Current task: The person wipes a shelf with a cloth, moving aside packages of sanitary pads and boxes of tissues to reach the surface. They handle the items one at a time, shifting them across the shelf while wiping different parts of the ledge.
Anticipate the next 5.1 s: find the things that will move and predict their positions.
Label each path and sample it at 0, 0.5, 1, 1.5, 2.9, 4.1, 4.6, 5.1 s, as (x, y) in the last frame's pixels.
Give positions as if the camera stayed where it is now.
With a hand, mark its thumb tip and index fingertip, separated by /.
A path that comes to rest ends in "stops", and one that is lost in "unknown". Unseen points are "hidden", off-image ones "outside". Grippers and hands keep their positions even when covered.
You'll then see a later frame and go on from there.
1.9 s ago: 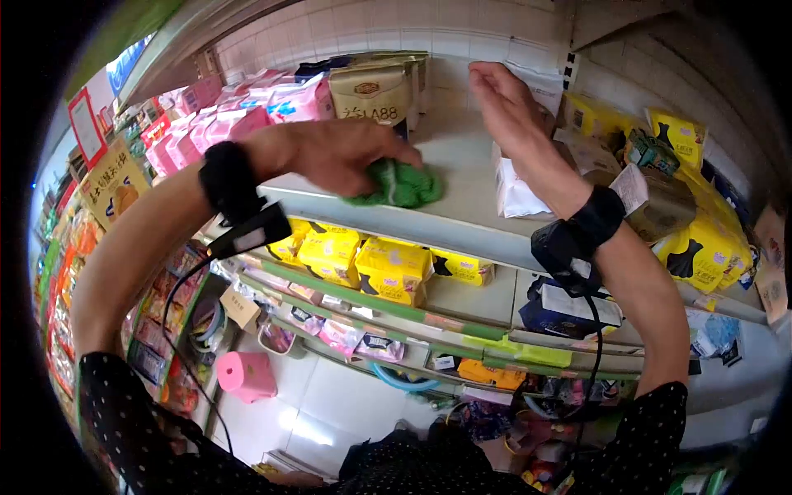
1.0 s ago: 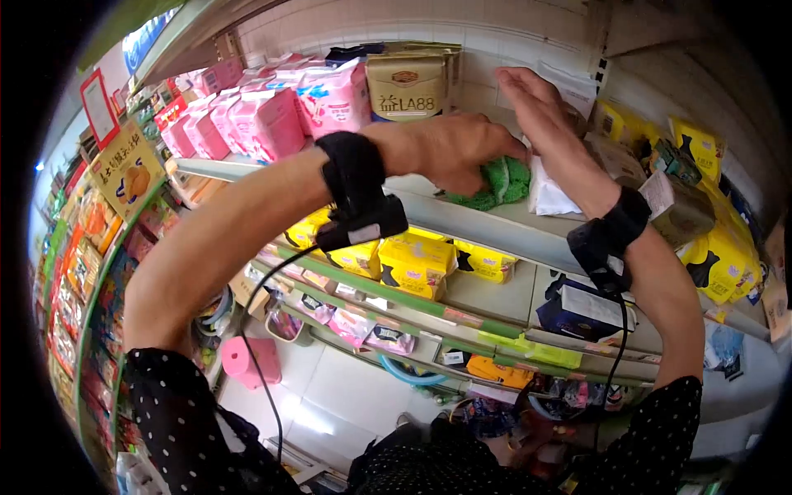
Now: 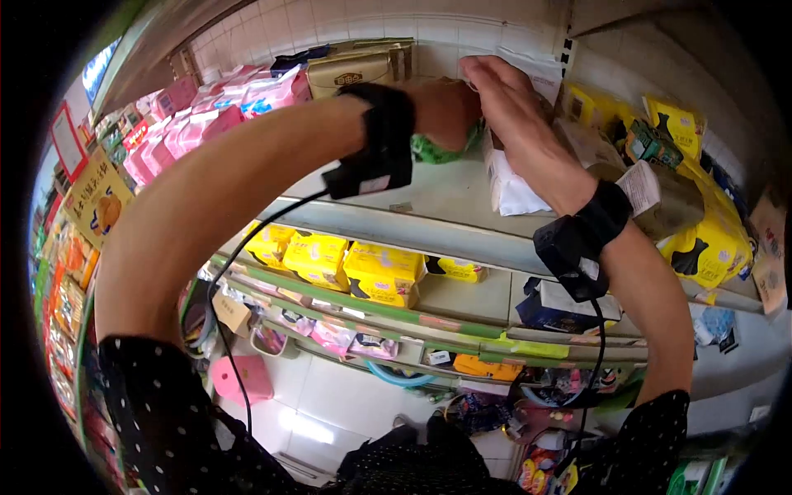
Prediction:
green cleaning cloth: (439, 147) (432, 164) (423, 187) (444, 153) (438, 167) (450, 134) (370, 172) (345, 121)
left hand: (449, 138)/(466, 121) (469, 105)/(478, 95) (409, 185)/(425, 155) (437, 150)/(448, 123) (433, 161)/(451, 143) (443, 134)/(450, 123) (379, 179)/(380, 129) (357, 116)/(348, 70)
right hand: (468, 59)/(461, 71) (476, 57)/(468, 70) (469, 59)/(463, 69) (466, 58)/(458, 66) (483, 97)/(485, 61) (492, 57)/(479, 60) (493, 66)/(486, 61) (431, 65)/(418, 88)

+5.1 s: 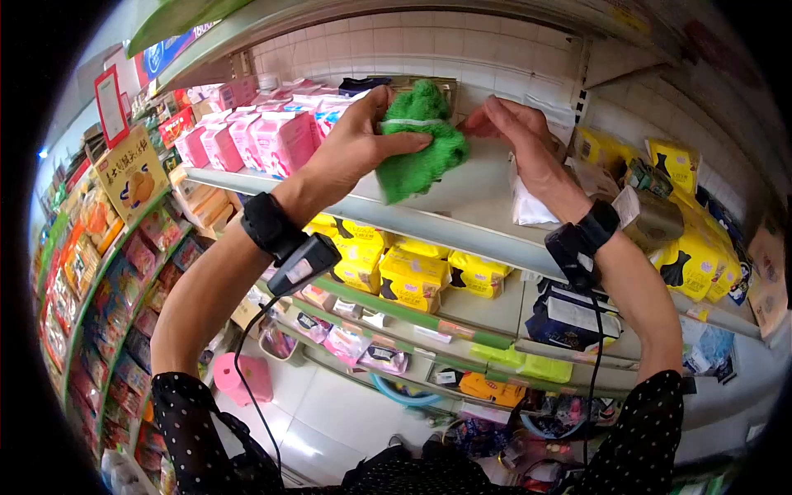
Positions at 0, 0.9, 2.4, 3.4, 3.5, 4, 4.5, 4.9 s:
green cleaning cloth: (418, 140) (473, 188) (483, 199) stops
gold and white LA88 package: (536, 196) (536, 196) (536, 196) (534, 209) (536, 209) (535, 162) (353, 128) (353, 148)
left hand: (431, 137)/(422, 103) (467, 206)/(469, 173) (456, 205)/(489, 194) (461, 211)/(482, 186) (462, 210)/(482, 187) (462, 208)/(479, 184) (462, 212)/(470, 188) (466, 211)/(459, 190)
right hand: (481, 110)/(468, 124) (519, 101)/(510, 96) (534, 87)/(522, 80) (527, 197)/(522, 175) (532, 197)/(524, 171) (555, 146)/(549, 108) (372, 117)/(389, 92) (360, 132)/(374, 97)

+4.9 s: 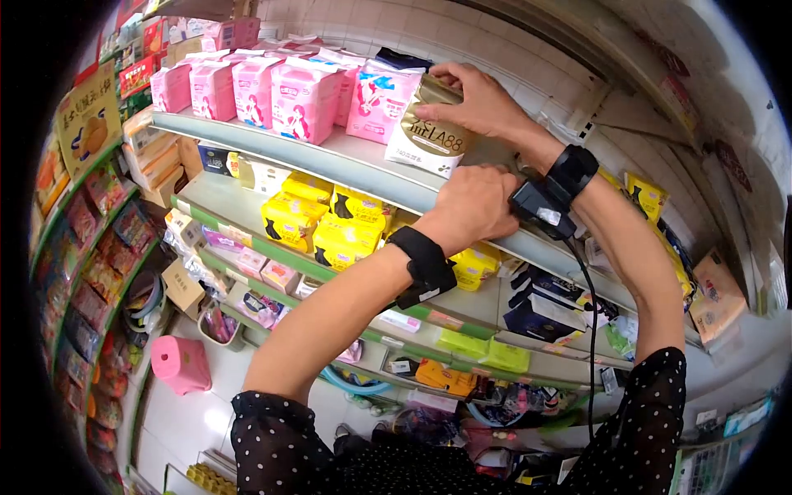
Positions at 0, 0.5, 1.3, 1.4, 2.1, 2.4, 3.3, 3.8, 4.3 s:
gold and white LA88 package: (432, 127) (457, 152) stops
gold and white LA88 package: (549, 150) (552, 151) (546, 114) (536, 114) (517, 119) (517, 119) hidden hidden hidden
gold and white LA88 package: hidden hidden (587, 149) (587, 149) (550, 143) (548, 140) (503, 134) (515, 124) (515, 124)
left hand: (510, 212)/(503, 191) (505, 208)/(519, 187) (508, 211)/(524, 186) (507, 210)/(522, 186) (507, 209)/(525, 187) (506, 208)/(523, 186) (506, 209)/(519, 182) stops
right hand: (417, 110)/(430, 77) (554, 138)/(560, 114) (532, 108)/(543, 77) (518, 108)/(527, 78) (545, 139)/(550, 119) (545, 139)/(552, 118) (501, 131)/(504, 108) (551, 115)/(547, 94) (601, 222)/(597, 209)

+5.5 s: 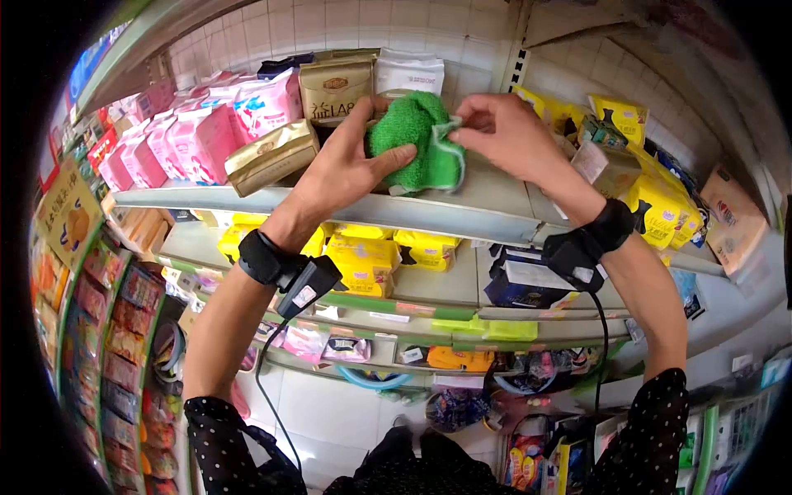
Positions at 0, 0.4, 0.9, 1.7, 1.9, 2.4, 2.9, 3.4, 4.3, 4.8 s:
green cleaning cloth: (416, 144) (428, 135) (445, 157) (477, 139) (477, 125) (483, 158) (486, 155) (493, 127) (485, 132) (501, 191)
left hand: (417, 146)/(403, 117) (397, 139)/(379, 108) (446, 172)/(436, 130) (476, 136)/(475, 128) (475, 116)/(487, 111) (488, 161)/(494, 146) (482, 156)/(490, 146) (481, 126)/(496, 120) (490, 129)/(494, 128) (488, 196)/(513, 196)
right hand: (451, 139)/(458, 124) (510, 93)/(511, 85) (515, 80)/(504, 62) (547, 86)/(535, 71) (554, 85)/(536, 71) (565, 86)/(547, 73) (562, 88)/(546, 73) (545, 105)/(533, 92) (540, 88)/(529, 88) (544, 100)/(533, 89)

